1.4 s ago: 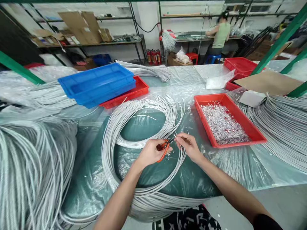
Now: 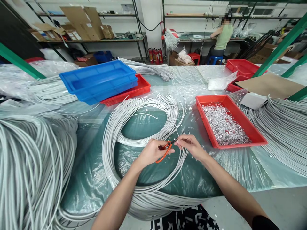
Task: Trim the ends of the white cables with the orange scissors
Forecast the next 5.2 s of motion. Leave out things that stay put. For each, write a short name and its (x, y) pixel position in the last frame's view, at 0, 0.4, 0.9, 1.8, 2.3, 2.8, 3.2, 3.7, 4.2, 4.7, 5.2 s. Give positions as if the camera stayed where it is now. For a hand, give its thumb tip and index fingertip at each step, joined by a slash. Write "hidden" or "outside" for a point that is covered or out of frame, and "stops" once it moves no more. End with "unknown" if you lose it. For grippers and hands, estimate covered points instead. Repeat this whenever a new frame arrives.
left hand: (174, 151)/(162, 154) (174, 152)/(165, 156) (174, 150)/(164, 154) (175, 152)/(165, 156) (175, 152)/(166, 156) (173, 148)/(172, 147) (173, 149)/(171, 147) (172, 148)/(170, 147) (173, 149)/(171, 148) (169, 142)/(166, 147) (172, 144)/(170, 144)
right hand: (176, 140)/(176, 146) (178, 142)/(180, 148) (178, 140)/(176, 148) (176, 144)/(179, 149) (179, 141)/(180, 146) (173, 147)/(174, 153) (174, 146)/(175, 151) (173, 145)/(174, 152) (173, 143)/(173, 153) (175, 140)/(175, 148) (171, 144)/(173, 148)

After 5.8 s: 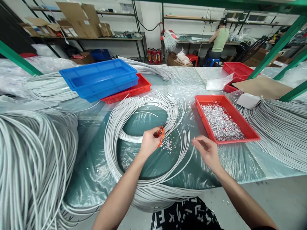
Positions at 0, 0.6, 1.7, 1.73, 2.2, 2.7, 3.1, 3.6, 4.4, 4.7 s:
orange scissors: (161, 135) (163, 137) (162, 136) (162, 136) (169, 128) (170, 137) (172, 138) stops
white cable: (181, 170) (187, 198) hidden hidden hidden hidden hidden hidden hidden hidden
white cable: hidden hidden (179, 163) (179, 162) (181, 161) (183, 159) (183, 160) (183, 160) (185, 158) (185, 158)
left hand: (164, 134)/(163, 137) (166, 136)/(165, 138) (165, 133)/(160, 139) (165, 133)/(160, 138) (174, 126)/(169, 131) (175, 134)/(168, 138) (179, 138)/(170, 142) (180, 139)/(171, 144) stops
right hand: (194, 141)/(193, 144) (217, 191)/(214, 203) (187, 132)/(188, 132) (186, 132)/(187, 131) (181, 125)/(177, 127) (184, 127)/(180, 133) (185, 129)/(179, 135) (184, 130)/(179, 136) stops

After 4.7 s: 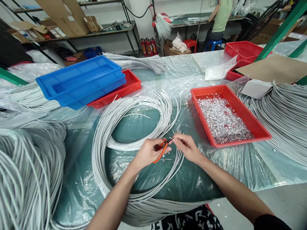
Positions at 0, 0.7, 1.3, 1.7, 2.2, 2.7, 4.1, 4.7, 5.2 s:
orange scissors: (163, 148) (163, 148) (163, 148) (163, 149) (163, 149) (163, 150) (162, 151) (163, 151) (155, 148)
white cable: (175, 173) (174, 173) (174, 174) (174, 174) (174, 174) (174, 174) (173, 177) (178, 182) (174, 179)
left hand: (170, 149)/(160, 152) (169, 150)/(157, 153) (169, 150)/(156, 153) (170, 151)/(158, 153) (171, 151)/(158, 153) (172, 151)/(159, 154) (172, 154)/(158, 157) (171, 155)/(156, 157) (167, 146)/(166, 144)
right hand: (173, 138)/(170, 146) (174, 139)/(170, 146) (173, 140)/(170, 148) (173, 140)/(169, 148) (173, 140)/(170, 148) (173, 140)/(169, 148) (176, 143)/(172, 145) (175, 145)/(185, 151) (171, 143)/(172, 151)

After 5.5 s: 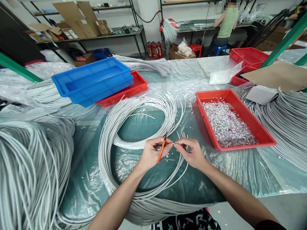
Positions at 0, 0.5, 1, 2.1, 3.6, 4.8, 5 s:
orange scissors: (163, 148) (163, 148) (163, 148) (162, 146) (162, 141) stops
white cable: (178, 179) (178, 179) (180, 181) (180, 182) (197, 220) hidden hidden
left hand: (175, 148)/(173, 146) (174, 147)/(173, 147) (175, 147)/(174, 147) (172, 145)/(170, 146) (163, 139)/(161, 144) stops
right hand: (175, 145)/(174, 150) (175, 145)/(173, 147) (175, 145)/(174, 151) (174, 150)/(176, 154) (228, 205)/(226, 211) (187, 139)/(189, 138) (180, 133)/(182, 132)

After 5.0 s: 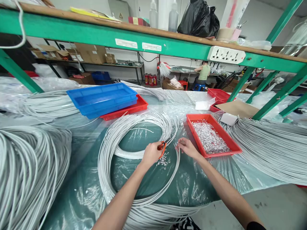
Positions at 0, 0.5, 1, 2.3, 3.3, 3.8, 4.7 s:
orange scissors: (163, 149) (163, 149) (166, 152) (168, 154) stops
white cable: (173, 177) (174, 179) (175, 170) (174, 172) (174, 171) (176, 172) (178, 173)
left hand: (162, 148)/(161, 152) (170, 145)/(167, 150) (171, 151)/(164, 155) (173, 154)/(164, 158) (173, 154)/(165, 158) (173, 155)/(163, 160) (173, 156)/(163, 161)
right hand: (176, 143)/(177, 143) (173, 146)/(170, 152) (178, 144)/(175, 148) (178, 145)/(175, 151) (177, 146)/(174, 150) (178, 146)/(175, 151) (179, 148)/(177, 151)

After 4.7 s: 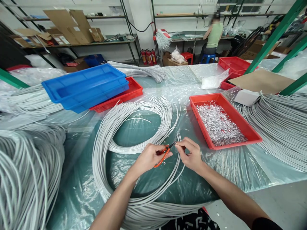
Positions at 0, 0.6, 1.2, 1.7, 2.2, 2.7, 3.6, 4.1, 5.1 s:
white cable: (176, 178) (176, 178) (176, 178) (175, 179) (173, 182) (173, 182) (169, 179) stops
left hand: (171, 154)/(159, 159) (171, 154)/(159, 158) (171, 154)/(158, 158) (171, 152)/(165, 155) (172, 153)/(169, 153) (171, 149)/(165, 153) (171, 154)/(160, 159) stops
right hand: (177, 145)/(175, 148) (176, 143)/(176, 150) (176, 144)/(179, 151) (175, 144)/(178, 150) (171, 151)/(173, 158) (172, 148)/(174, 153) (175, 144)/(174, 149) stops

